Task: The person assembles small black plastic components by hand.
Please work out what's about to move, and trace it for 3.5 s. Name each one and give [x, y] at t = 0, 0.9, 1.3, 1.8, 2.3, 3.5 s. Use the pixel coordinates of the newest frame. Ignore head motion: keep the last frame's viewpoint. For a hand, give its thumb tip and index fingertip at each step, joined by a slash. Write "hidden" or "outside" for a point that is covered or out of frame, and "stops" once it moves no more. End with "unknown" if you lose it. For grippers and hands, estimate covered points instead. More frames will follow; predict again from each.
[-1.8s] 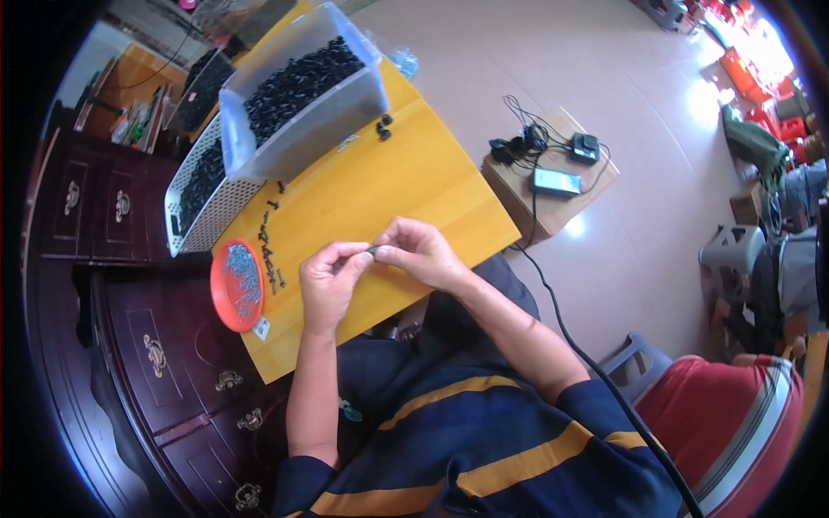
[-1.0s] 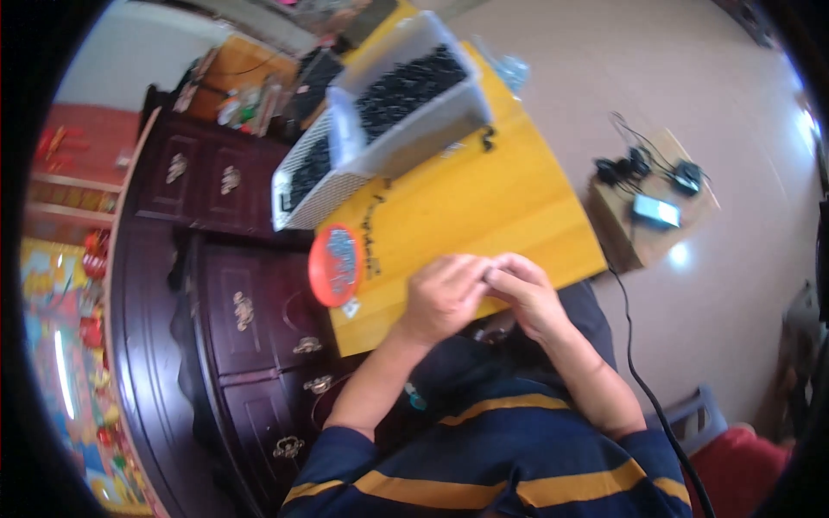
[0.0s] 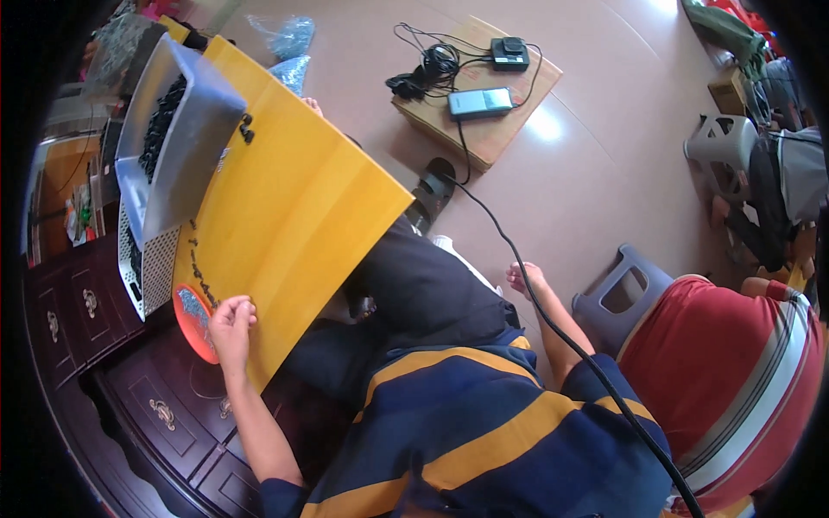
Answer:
left hand: [245, 302]/[248, 300] [243, 306]/[246, 308] [243, 308]/[246, 309] [251, 302]/[253, 302] [119, 271]/[112, 261] [213, 106]/[217, 110]
right hand: [512, 267]/[512, 265] [423, 247]/[427, 230] [423, 246]/[431, 214] [401, 201]/[394, 199] [411, 230]/[417, 189] [200, 102]/[208, 63]

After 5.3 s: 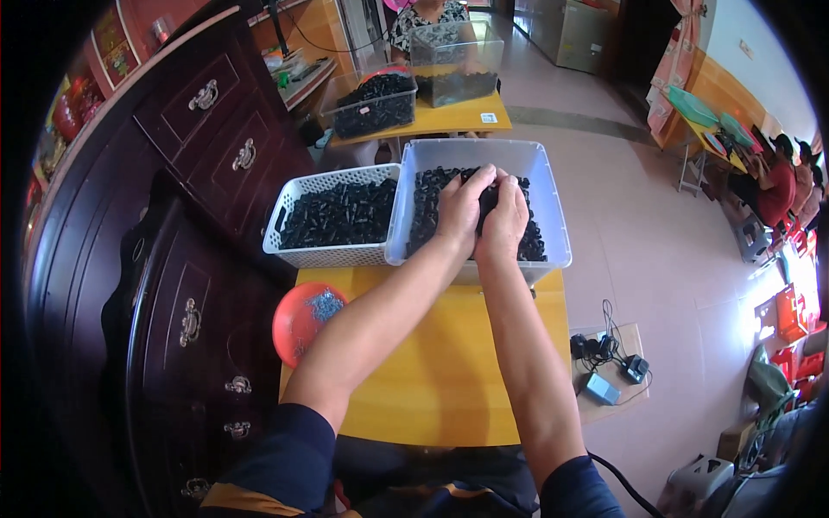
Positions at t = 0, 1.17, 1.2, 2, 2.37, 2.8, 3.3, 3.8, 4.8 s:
handful of black plastic clips: [488, 199] [508, 340] [507, 341] [496, 348] [503, 347] [516, 349] [514, 344] stops
left hand: [485, 167]/[491, 176] [500, 336]/[508, 318] [498, 337]/[506, 318] [463, 334]/[475, 306] [488, 339]/[501, 309] [516, 328]/[509, 296] [500, 339]/[497, 307] [473, 308]/[478, 287] [477, 304]/[477, 296]
right hand: [512, 178]/[490, 170] [535, 329]/[521, 309] [537, 330]/[522, 308] [547, 335]/[537, 310] [543, 342]/[538, 319] [542, 343]/[541, 322] [548, 345]/[543, 322] [560, 354]/[556, 326] [524, 379]/[527, 364]

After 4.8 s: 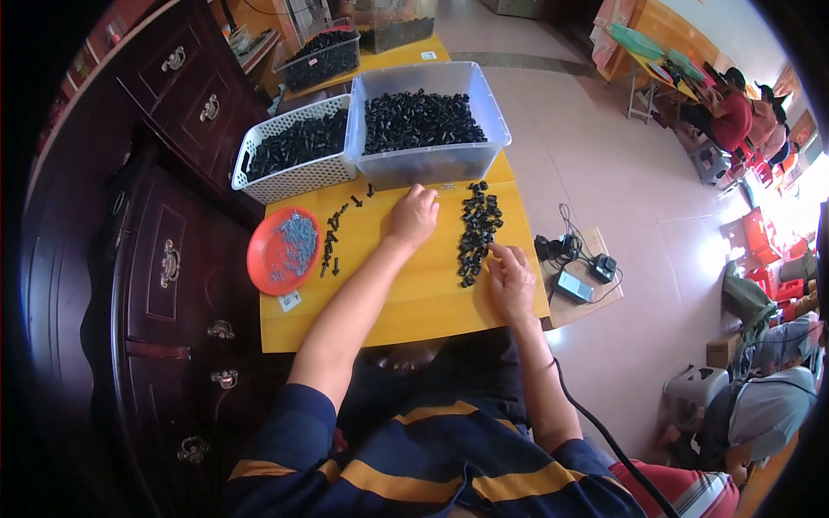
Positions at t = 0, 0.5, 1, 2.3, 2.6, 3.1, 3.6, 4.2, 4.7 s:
small black plastic clip: hidden [484, 249] [489, 261] [447, 287] [440, 292] [442, 291] [444, 287] [440, 291] [437, 294]
left hand: [437, 203]/[436, 196] [416, 241]/[414, 241] [416, 266]/[417, 262] [426, 259]/[428, 239] [409, 207]/[409, 187] [407, 208]/[407, 204] [416, 246]/[418, 241] [432, 292]/[433, 287] [431, 293]/[430, 292]
right hand: [493, 265]/[493, 249] [483, 257]/[485, 246] [491, 268]/[494, 258] [451, 290]/[447, 283] [445, 295]/[442, 289] [446, 294]/[441, 289] [448, 292]/[444, 285] [448, 293]/[443, 290] [441, 297]/[440, 295]

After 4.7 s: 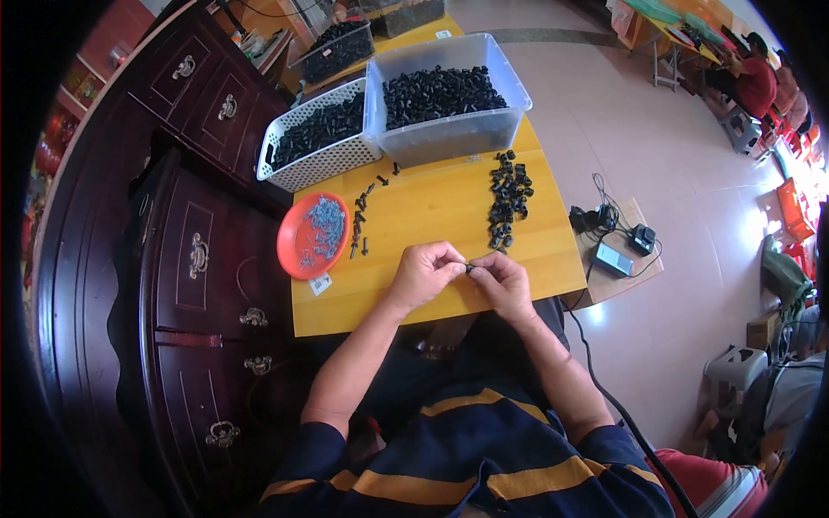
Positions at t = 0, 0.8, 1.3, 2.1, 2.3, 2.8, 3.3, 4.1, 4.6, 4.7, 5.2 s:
small black plastic clip: [469, 268] [477, 257] [447, 256] hidden hidden hidden hidden hidden hidden hidden hidden
small black plastic clip: hidden hidden hidden hidden hidden hidden [512, 244] [484, 269] [486, 270] [486, 268] [511, 259]
left hand: [462, 267]/[461, 266] [476, 272]/[477, 239] [452, 265]/[449, 246] [296, 141]/[288, 108] [383, 193]/[386, 184] [467, 172]/[466, 159] [446, 199]/[445, 199] [474, 269]/[473, 265] [477, 273]/[477, 270] [479, 274]/[479, 271] [477, 268]/[478, 264]
right hand: [473, 271]/[472, 270] [485, 260]/[476, 257] [533, 245]/[515, 247] [505, 254]/[508, 245] [508, 252]/[509, 243] [509, 262]/[509, 248] [515, 253]/[515, 240] [491, 272]/[489, 265] [489, 277]/[486, 265] [487, 276]/[483, 263] [516, 259]/[516, 254]

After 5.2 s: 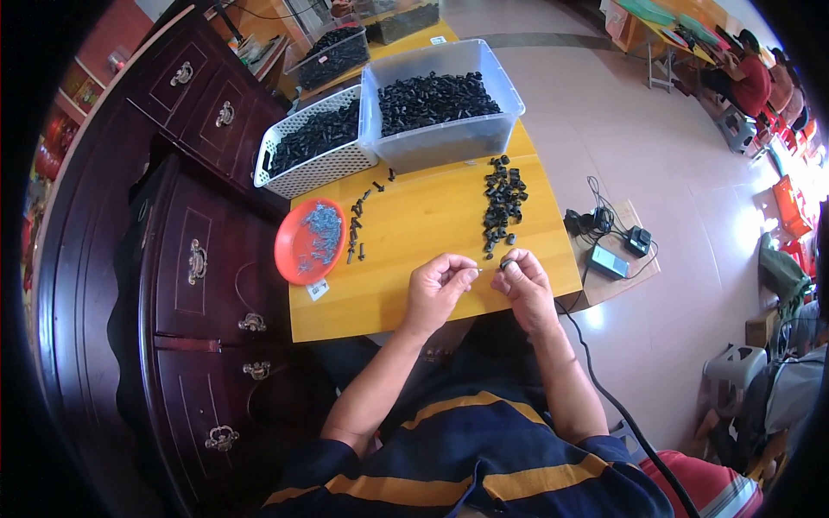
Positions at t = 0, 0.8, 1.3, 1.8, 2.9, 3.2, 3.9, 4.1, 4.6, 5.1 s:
small black plastic clip: [506, 263] [508, 271] [510, 275] [489, 271] [469, 289] [467, 288] [471, 275] [470, 274] [474, 280] [462, 286]
left hand: [472, 272]/[473, 268] [494, 290]/[495, 280] [489, 264]/[491, 250] [458, 273]/[461, 270] [463, 290]/[464, 285] [462, 289]/[462, 285] [472, 281]/[472, 263] [471, 282]/[470, 263] [476, 291]/[475, 267] [461, 291]/[462, 269]
right hand: [511, 263]/[511, 258] [502, 283]/[499, 282] [521, 275]/[510, 267] [499, 271]/[495, 265] [474, 291]/[474, 286] [471, 290]/[471, 287] [485, 271]/[474, 273] [487, 271]/[474, 272] [483, 279]/[474, 281] [470, 280]/[461, 281]

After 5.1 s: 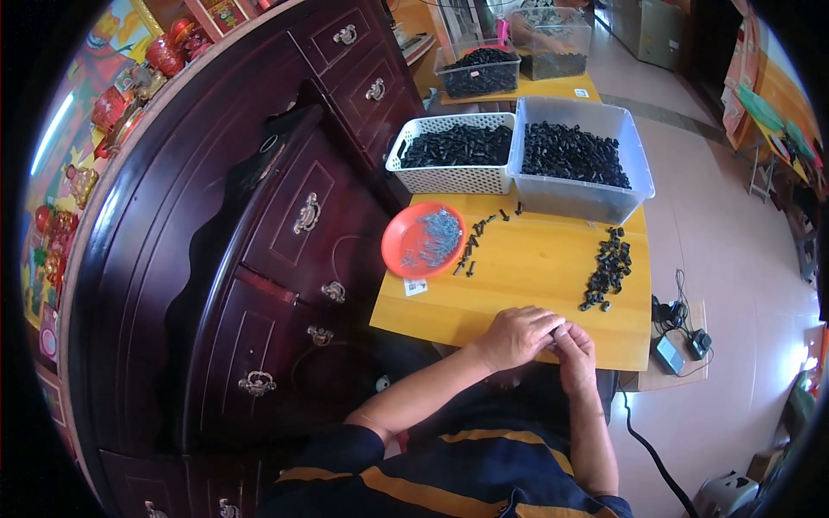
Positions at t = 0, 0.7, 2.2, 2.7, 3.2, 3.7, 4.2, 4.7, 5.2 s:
small black plastic clip: hidden hidden hidden hidden hidden hidden hidden [596, 308] [576, 324]
small metal nail: hidden hidden hidden hidden hidden hidden hidden [537, 295] [568, 320]
left hand: [552, 337]/[562, 318] [452, 204]/[455, 195] [421, 262]/[421, 255] [419, 234]/[419, 231] [549, 251]/[554, 237] [581, 232]/[588, 222] [574, 243]/[573, 241] [532, 292]/[533, 291] [560, 321]/[562, 316]
right hand: [561, 330]/[552, 328] [581, 322]/[584, 312] [581, 319]/[587, 317] [598, 313]/[600, 308] [594, 316]/[596, 310] [594, 316]/[597, 311] [593, 314]/[597, 308] [597, 315]/[600, 305] [576, 330]/[575, 321]

